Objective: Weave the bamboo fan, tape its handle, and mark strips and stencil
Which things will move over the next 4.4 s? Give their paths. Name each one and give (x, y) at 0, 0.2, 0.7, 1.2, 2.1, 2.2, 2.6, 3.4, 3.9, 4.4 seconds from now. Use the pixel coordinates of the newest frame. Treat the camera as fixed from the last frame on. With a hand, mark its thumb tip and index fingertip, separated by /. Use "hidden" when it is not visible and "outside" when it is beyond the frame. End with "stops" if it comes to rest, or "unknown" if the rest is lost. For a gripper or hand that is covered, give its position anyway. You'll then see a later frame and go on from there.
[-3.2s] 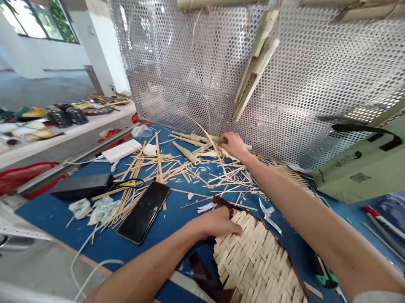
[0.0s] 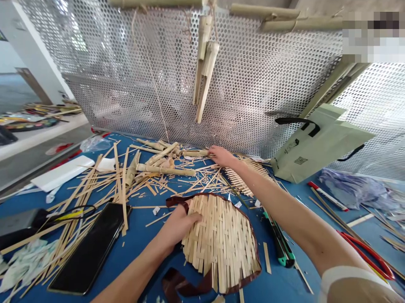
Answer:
woven bamboo fan with brown ribbon edging: (220, 242) (229, 260) (227, 277) (229, 278) (230, 277) (230, 278) (226, 282) (211, 232) (209, 232) (216, 236)
thin bamboo sliver: hidden hidden hidden hidden hidden hidden (206, 185) (251, 213) (269, 224) (229, 228)
left hand: (201, 216)/(207, 203) (208, 232)/(217, 216) (212, 254)/(225, 236) (211, 254)/(223, 241) (213, 253)/(222, 237) (213, 252)/(222, 237) (212, 246)/(219, 226) (208, 214)/(202, 205) (186, 198)/(171, 212) (214, 229)/(216, 234)
right hand: (212, 157)/(207, 156) (209, 174)/(204, 163) (208, 176)/(207, 176) (205, 158)/(203, 158) (175, 172)/(172, 175) (174, 173)/(172, 175) (206, 171)/(207, 170) (249, 215)/(249, 204) (254, 230)/(258, 232) (248, 218)/(241, 224)

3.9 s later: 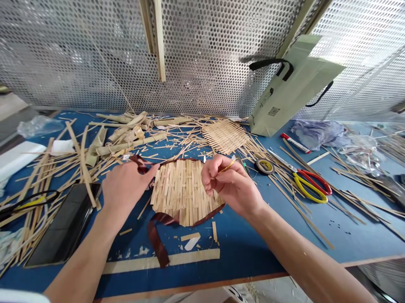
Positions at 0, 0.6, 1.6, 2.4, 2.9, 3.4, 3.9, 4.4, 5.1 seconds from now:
thin bamboo sliver: (225, 168) (192, 181) (185, 163) (182, 166) (188, 178) (189, 180) stops
left hand: (157, 165)/(144, 181) (180, 185)/(183, 189) (162, 164)/(165, 167) (159, 162)/(162, 165) (177, 178)/(182, 182) (178, 181)/(186, 184) stops
right hand: (213, 176)/(216, 177) (207, 167)/(200, 174) (207, 164)/(205, 164) (203, 170)/(200, 173) (196, 178)/(194, 182) (195, 184)/(194, 183) (201, 186)/(198, 185) (201, 184)/(199, 185) (202, 178)/(201, 185)

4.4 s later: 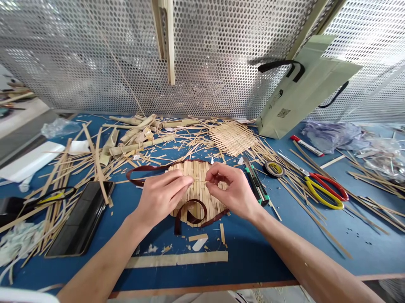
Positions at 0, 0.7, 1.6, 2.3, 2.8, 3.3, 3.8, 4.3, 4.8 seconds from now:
small woven bamboo mat: (232, 137) (232, 137) (232, 137) (232, 137) (225, 137) (226, 137) (216, 142) (213, 136) (251, 94)
left hand: (188, 181)/(194, 186) (189, 182)/(193, 185) (190, 183)/(193, 185) (180, 174)/(182, 180) (189, 191)/(193, 188) (194, 198)/(199, 180) stops
right hand: (210, 185)/(208, 185) (210, 179)/(210, 185) (210, 179)/(211, 186) (229, 157)/(232, 163) (227, 140)/(230, 138) (229, 137)/(243, 130) (230, 131)/(234, 127) (229, 131)/(232, 122) (266, 100)/(273, 99)

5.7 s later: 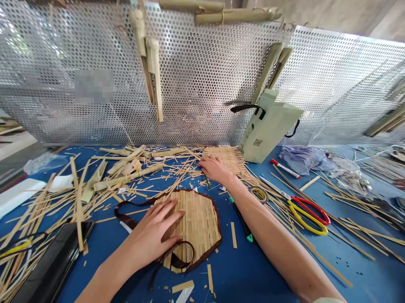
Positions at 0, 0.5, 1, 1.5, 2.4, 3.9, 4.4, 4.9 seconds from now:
short flat bamboo strip: hidden hidden (189, 147) (170, 173) (155, 172) (178, 180) (173, 198) (171, 179)
long flat bamboo strip: hidden hidden (188, 133) (172, 163) (175, 165) (186, 171) (178, 172) (181, 182)
left hand: (180, 236)/(184, 213) (178, 236)/(185, 213) (178, 230)/(183, 213) (164, 206)/(167, 207) (154, 198)/(156, 205) (162, 204)/(161, 203) (173, 215)/(171, 223) (168, 211)/(175, 215)
right hand: (204, 167)/(199, 166) (197, 162)/(199, 157) (184, 138)/(185, 140) (164, 174)/(171, 172) (175, 150)/(181, 147) (181, 168)/(185, 176) (174, 181)/(180, 193) (178, 174)/(176, 176)

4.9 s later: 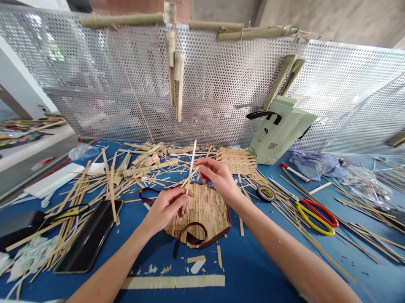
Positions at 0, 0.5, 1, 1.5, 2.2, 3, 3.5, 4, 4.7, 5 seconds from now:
woven bamboo fan with brown ribbon edging: (197, 215) (197, 215) (193, 214) (189, 211) (182, 186) (173, 167) (172, 165) (171, 165) (173, 162) (174, 163)
short flat bamboo strip: (191, 168) (207, 166) (211, 206) (210, 210) (233, 175) (206, 191) stops
left hand: (188, 194)/(193, 199) (178, 189)/(179, 191) (177, 193)/(178, 185) (171, 184)/(171, 176) (152, 173)/(142, 162) (163, 175)/(156, 165) (161, 176)/(153, 165) stops
right hand: (199, 164)/(196, 166) (202, 176)/(208, 186) (204, 203)/(214, 214) (203, 224)/(219, 220) (214, 189)/(228, 191) (214, 199)/(211, 210) (212, 199)/(210, 211) (213, 200)/(211, 208) (213, 201)/(214, 216) (212, 202)/(213, 216)

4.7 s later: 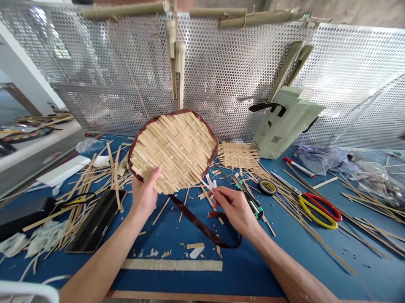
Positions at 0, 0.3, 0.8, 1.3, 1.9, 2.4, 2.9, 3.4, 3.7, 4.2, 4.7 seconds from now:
woven bamboo fan with brown ribbon edging: (172, 151) (173, 152) (169, 149) (175, 152) (176, 151) (177, 236) (198, 176) (190, 169) (194, 172) (181, 165) (192, 171)
short flat bamboo strip: (205, 184) (204, 184) (204, 187) (206, 187) (207, 188) (223, 180) (239, 173) (234, 179) (217, 183) (247, 165) (242, 168)
right hand: (212, 191)/(213, 206) (211, 192)/(212, 206) (211, 192)/(209, 201) (213, 191)/(208, 200) (213, 191)/(208, 199) (210, 200)/(212, 208) (219, 185)/(219, 182) (221, 186)/(223, 187) (218, 188)/(216, 195) (231, 179)/(235, 181) (232, 178)/(235, 184)

